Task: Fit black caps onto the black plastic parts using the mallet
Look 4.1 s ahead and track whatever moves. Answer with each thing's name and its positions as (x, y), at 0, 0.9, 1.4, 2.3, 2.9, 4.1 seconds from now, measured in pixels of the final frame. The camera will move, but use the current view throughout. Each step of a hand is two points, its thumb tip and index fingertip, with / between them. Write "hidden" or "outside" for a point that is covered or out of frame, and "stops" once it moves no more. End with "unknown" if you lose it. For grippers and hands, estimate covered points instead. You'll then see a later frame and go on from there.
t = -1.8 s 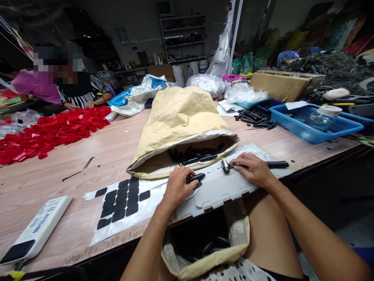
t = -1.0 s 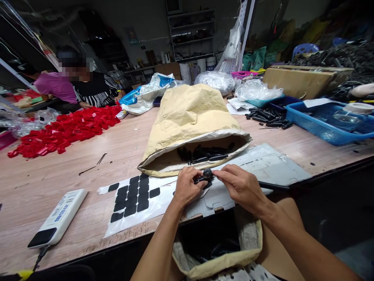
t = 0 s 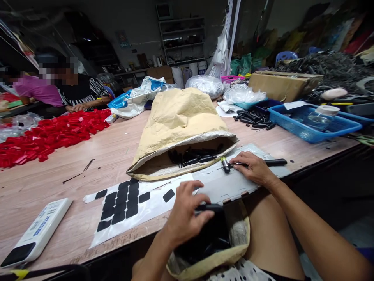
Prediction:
small mallet with black handle: (252, 164) (252, 164) (252, 164) (231, 175) (233, 181) (251, 163)
black plastic part: hidden hidden (163, 132) (195, 180) (193, 181) hidden
left hand: (210, 212)/(209, 205) (173, 158)/(170, 161) (171, 143)/(167, 137) (197, 182)/(197, 178) (196, 182)/(198, 178) (203, 207)/(197, 177)
right hand: (235, 165)/(230, 163) (235, 165)/(231, 163) (235, 166)/(231, 163) (212, 170)/(205, 166) (213, 175)/(203, 172) (234, 164)/(229, 163)

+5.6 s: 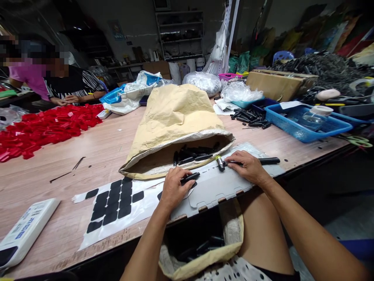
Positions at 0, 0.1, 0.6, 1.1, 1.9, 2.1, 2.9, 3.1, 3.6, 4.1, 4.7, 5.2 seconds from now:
small mallet with black handle: (247, 162) (247, 162) (247, 162) (247, 162) (231, 176) (226, 178) (246, 165) (243, 166) (244, 166) (244, 165) (243, 167) (226, 179)
left hand: (194, 181)/(193, 175) (194, 182)/(194, 177) (195, 182)/(194, 173) (183, 155)/(160, 130) (193, 181)/(192, 177) (193, 181)/(192, 179) (193, 180)/(191, 177) (198, 186)/(197, 183) (202, 208)/(203, 198) (173, 158)/(170, 159) (194, 182)/(193, 178) (194, 182)/(194, 179)
right hand: (230, 163)/(225, 161) (230, 163)/(226, 161) (230, 163)/(226, 161) (230, 163)/(226, 161) (212, 173)/(203, 168) (205, 175)/(195, 169) (226, 164)/(219, 161) (225, 165)/(219, 163) (225, 165)/(219, 163) (225, 166)/(220, 163) (224, 165)/(217, 163) (207, 177)/(198, 175)

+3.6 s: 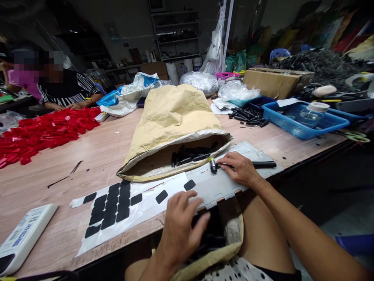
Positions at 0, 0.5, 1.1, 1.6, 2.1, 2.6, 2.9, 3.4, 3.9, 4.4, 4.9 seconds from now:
small mallet with black handle: (241, 165) (242, 165) (241, 166) (223, 179) (238, 170) (237, 164) (238, 164) (238, 164) (237, 164) (237, 163) (227, 175)
black plastic part: hidden hidden (190, 180) (188, 182) (190, 181) (199, 197) hidden hidden hidden hidden hidden
black plastic part: hidden hidden hidden hidden hidden hidden hidden hidden (186, 163) (190, 180) (189, 180)
left hand: (200, 209)/(201, 199) (171, 160)/(168, 161) (192, 183)/(191, 179) (192, 182)/(192, 180) (191, 184)/(191, 179) (200, 202)/(201, 195) (208, 225)/(205, 194) (190, 155)/(190, 147) (188, 166)/(187, 163) (192, 183)/(192, 178) (191, 183)/(193, 178)
right hand: (222, 165)/(217, 162) (223, 165)/(217, 163) (221, 165)/(214, 163) (204, 178)/(195, 176) (216, 168)/(209, 165) (221, 166)/(215, 164) (221, 165)/(215, 164) (221, 166)/(215, 164) (221, 166)/(215, 164) (218, 163)/(211, 160) (205, 174)/(197, 171)

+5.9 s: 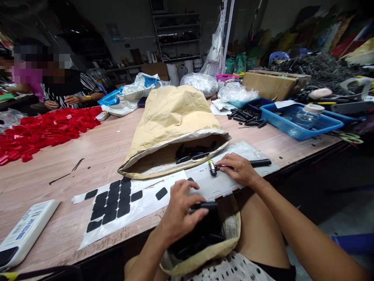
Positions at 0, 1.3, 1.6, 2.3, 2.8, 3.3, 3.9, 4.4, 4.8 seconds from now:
small mallet with black handle: (239, 165) (240, 166) (239, 166) (226, 172) (238, 165) stops
black plastic part: hidden (189, 178) (187, 179) (188, 178) (188, 179) (204, 225) hidden hidden hidden
left hand: (205, 209)/(206, 203) (190, 180)/(191, 176) (190, 181)/(190, 177) (191, 183)/(190, 177) (190, 182)/(189, 177) (205, 232)/(209, 220) (179, 151)/(176, 154) (186, 174)/(186, 172) (189, 181)/(188, 176)
right hand: (222, 167)/(216, 165) (222, 167)/(216, 165) (221, 166)/(215, 164) (204, 171)/(196, 167) (220, 166)/(215, 166) stops

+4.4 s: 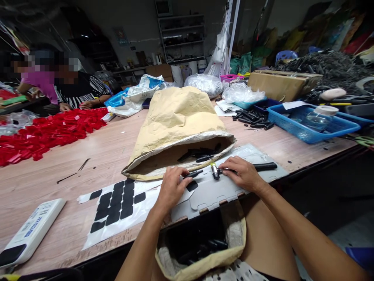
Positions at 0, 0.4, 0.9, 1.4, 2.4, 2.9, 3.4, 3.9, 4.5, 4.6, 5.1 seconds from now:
small mallet with black handle: (243, 169) (243, 169) (223, 180) (237, 176) (244, 170) (244, 170) (243, 170) (226, 177) (230, 179) (238, 174) (242, 170)
black plastic part: (193, 174) (194, 180) (190, 181) (194, 180) hidden hidden hidden hidden hidden hidden hidden
black plastic part: hidden hidden hidden hidden hidden hidden (191, 178) (191, 180) (190, 179) (191, 179) (198, 190)
left hand: (189, 177)/(189, 175) (192, 184)/(191, 179) (193, 185)/(190, 182) (193, 185)/(191, 179) (205, 223)/(204, 213) (182, 158)/(179, 160) (195, 181)/(192, 177) (194, 183)/(192, 179) (193, 183)/(192, 178) (193, 183)/(192, 178) (201, 194)/(200, 190)
right hand: (225, 170)/(219, 169) (224, 169)/(218, 167) (202, 177)/(194, 174) (215, 172)/(207, 168) (224, 172)/(219, 169) (225, 172)/(220, 169) (225, 172)/(219, 169) (205, 174)/(197, 170) (210, 173)/(202, 170) (215, 171)/(208, 169) (223, 171)/(218, 169)

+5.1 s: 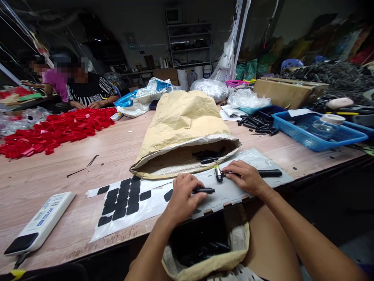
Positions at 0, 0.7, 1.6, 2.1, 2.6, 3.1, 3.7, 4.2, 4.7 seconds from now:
small mallet with black handle: (247, 173) (247, 173) (248, 174) (235, 178) (234, 181) (247, 175) stops
left hand: (206, 195)/(205, 191) (202, 156)/(202, 152) (199, 183)/(199, 178) (199, 184)/(200, 178) (199, 183)/(200, 179) (198, 183)/(199, 178) (213, 220)/(215, 209) (207, 163)/(207, 159) (197, 184)/(198, 180)
right hand: (228, 173)/(223, 172) (228, 173)/(223, 171) (228, 173)/(223, 171) (212, 173)/(205, 168) (213, 175)/(205, 171) (228, 174)/(221, 172) stops

